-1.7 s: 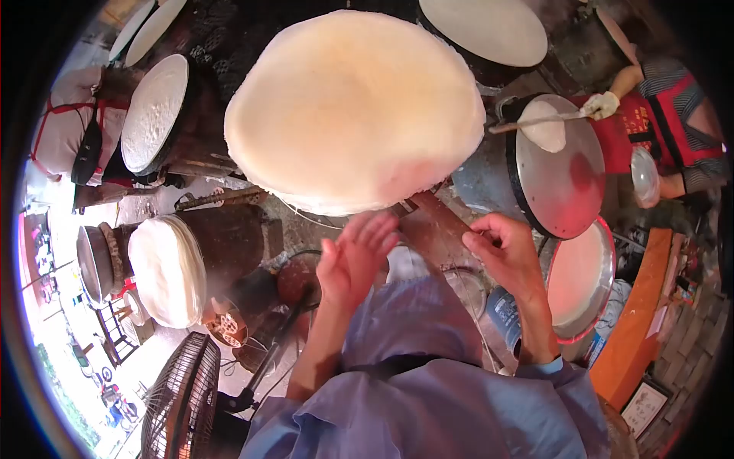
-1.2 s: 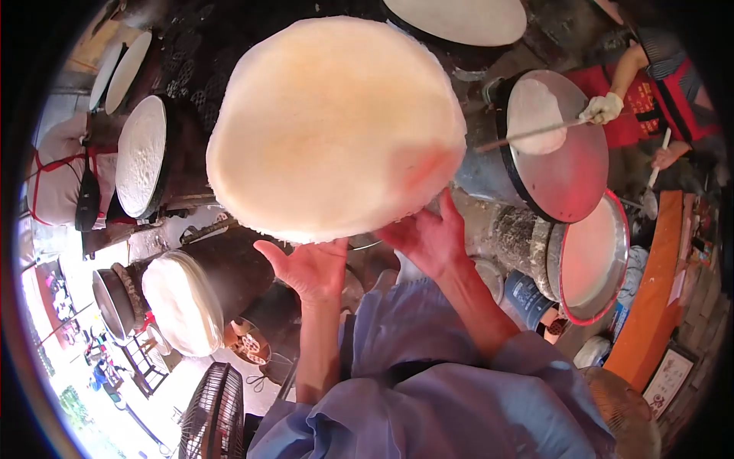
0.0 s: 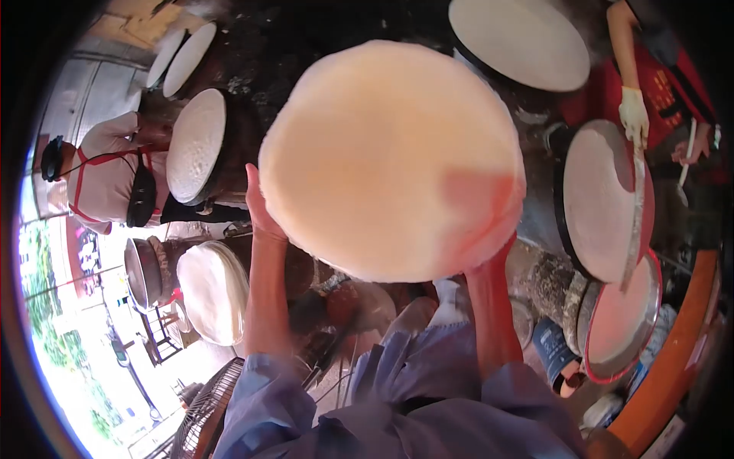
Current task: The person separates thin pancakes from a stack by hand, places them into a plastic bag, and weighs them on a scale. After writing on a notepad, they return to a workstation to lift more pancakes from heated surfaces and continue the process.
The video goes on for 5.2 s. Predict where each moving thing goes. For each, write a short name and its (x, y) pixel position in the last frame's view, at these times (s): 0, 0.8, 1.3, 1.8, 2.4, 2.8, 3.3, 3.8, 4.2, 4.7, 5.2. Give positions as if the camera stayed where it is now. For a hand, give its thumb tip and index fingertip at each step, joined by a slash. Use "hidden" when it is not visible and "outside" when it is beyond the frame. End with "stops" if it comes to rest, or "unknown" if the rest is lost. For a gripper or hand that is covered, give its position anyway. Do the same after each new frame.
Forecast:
stack of thin round pancakes: (391, 161) (382, 183) (384, 333) (381, 410) outside outside (216, 445) (174, 408) (154, 386) (138, 363) (145, 351)
left hand: (248, 169)/(287, 151) (236, 191)/(256, 175) (292, 392)/(303, 370) (357, 446)/(361, 435) outside outside outside/(223, 458) (176, 424)/(174, 418) (157, 402)/(155, 396) (139, 378)/(138, 373) (162, 390)/(166, 386)
right hand: (509, 206)/(493, 188) (536, 217)/(504, 183) (497, 308)/(458, 291) (376, 397)/(373, 390) outside outside (189, 440)/(197, 442) (152, 403)/(156, 402) (135, 377)/(139, 378) (122, 358)/(125, 357) (139, 338)/(147, 338)

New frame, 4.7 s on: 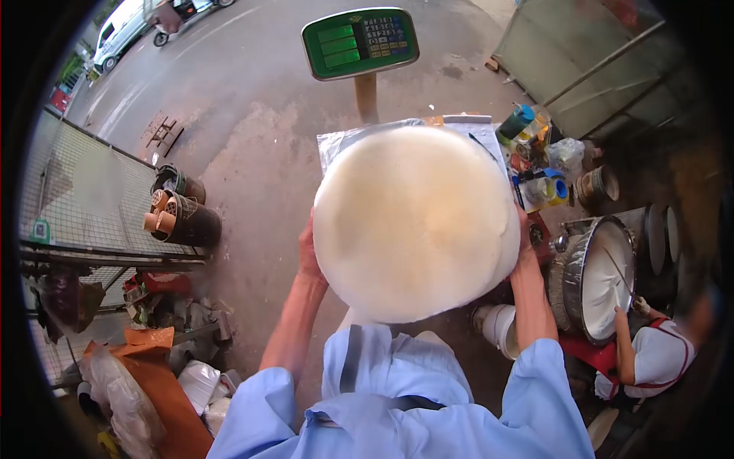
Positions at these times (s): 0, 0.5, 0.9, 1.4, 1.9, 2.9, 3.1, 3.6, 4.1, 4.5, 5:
stack of thin round pancakes: (415, 223) (395, 192) (395, 192) (395, 192) (395, 190) (396, 195) (386, 213) (406, 319) outside outside outside
left hand: (316, 213)/(342, 204) (251, 264)/(270, 268) (286, 320)/(302, 328) (277, 240)/(292, 247) (322, 184)/(325, 185) (316, 180)/(325, 183) (303, 183)/(313, 186) (333, 255)/(343, 256) (450, 456)/(450, 442) outside outside
right hand: (511, 192)/(481, 186) (516, 256)/(498, 265) (473, 311)/(462, 325) (505, 263)/(492, 273) (464, 181)/(473, 177) (461, 203)/(454, 200) (445, 240)/(442, 229) (438, 373)/(443, 357) outside outside outside

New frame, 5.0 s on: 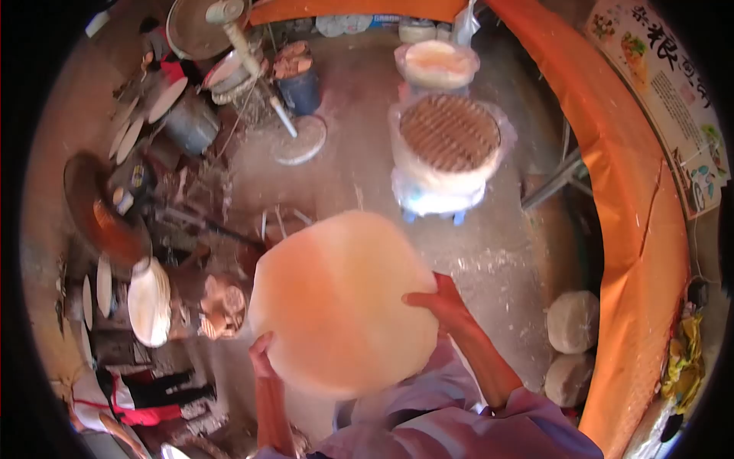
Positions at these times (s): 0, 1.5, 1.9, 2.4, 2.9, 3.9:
stack of thin round pancakes: (344, 304) outside outside outside outside outside
left hand: (266, 335)/(279, 316) outside outside outside outside outside
right hand: (408, 298)/(404, 279) outside outside outside outside outside

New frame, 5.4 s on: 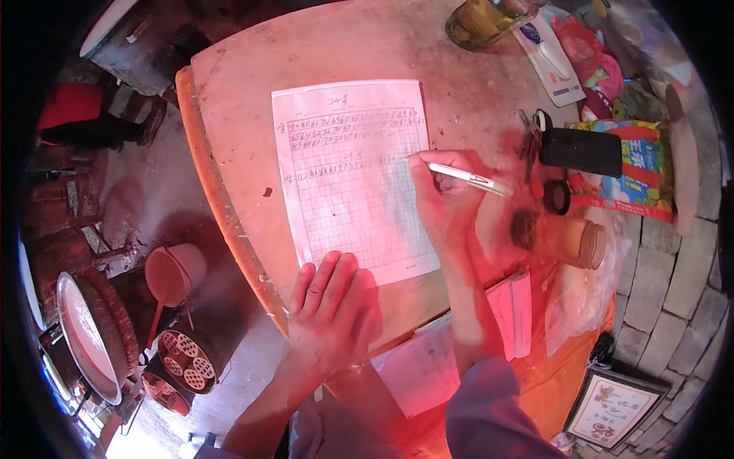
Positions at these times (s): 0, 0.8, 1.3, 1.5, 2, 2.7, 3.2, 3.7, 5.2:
white pen: (466, 177) (461, 176) (464, 175) (466, 175) (493, 193) (494, 251) hidden hidden hidden
left hand: (367, 313)/(360, 276) (366, 312)/(358, 275) (366, 313)/(359, 274) (366, 313)/(358, 275) (373, 316)/(362, 278) (352, 314)/(367, 307) outside outside outside
right hand: (414, 164)/(422, 160) (409, 165)/(419, 162) (412, 161)/(422, 159) (413, 161)/(423, 158) (453, 198)/(469, 192) outside outside outside outside

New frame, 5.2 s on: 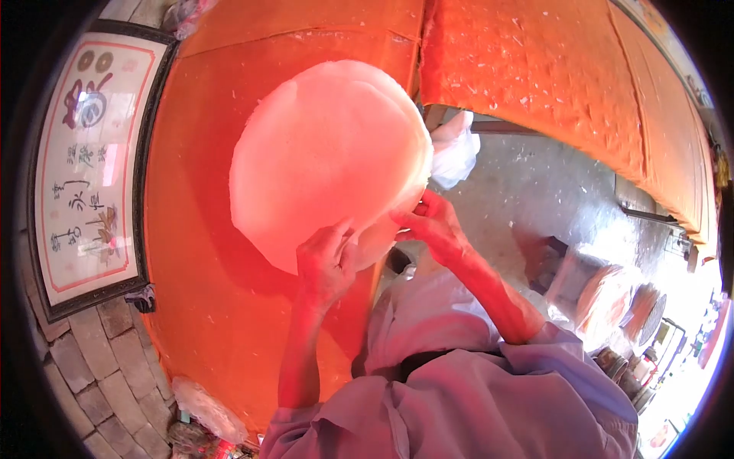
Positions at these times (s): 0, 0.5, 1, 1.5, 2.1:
stack of thin round pancakes: (330, 164) (327, 167) (336, 179) (325, 168) (326, 171)
small batch of thin pancakes: hidden hidden (299, 42) outside outside
left hand: (356, 239)/(350, 220) (360, 242)/(355, 227) (296, 283)/(303, 272) (281, 253)/(289, 233) (298, 254)/(282, 240)
right hand: (396, 208)/(396, 200) (389, 230)/(380, 210) outside (466, 49)/(465, 26) (348, 216)/(330, 203)

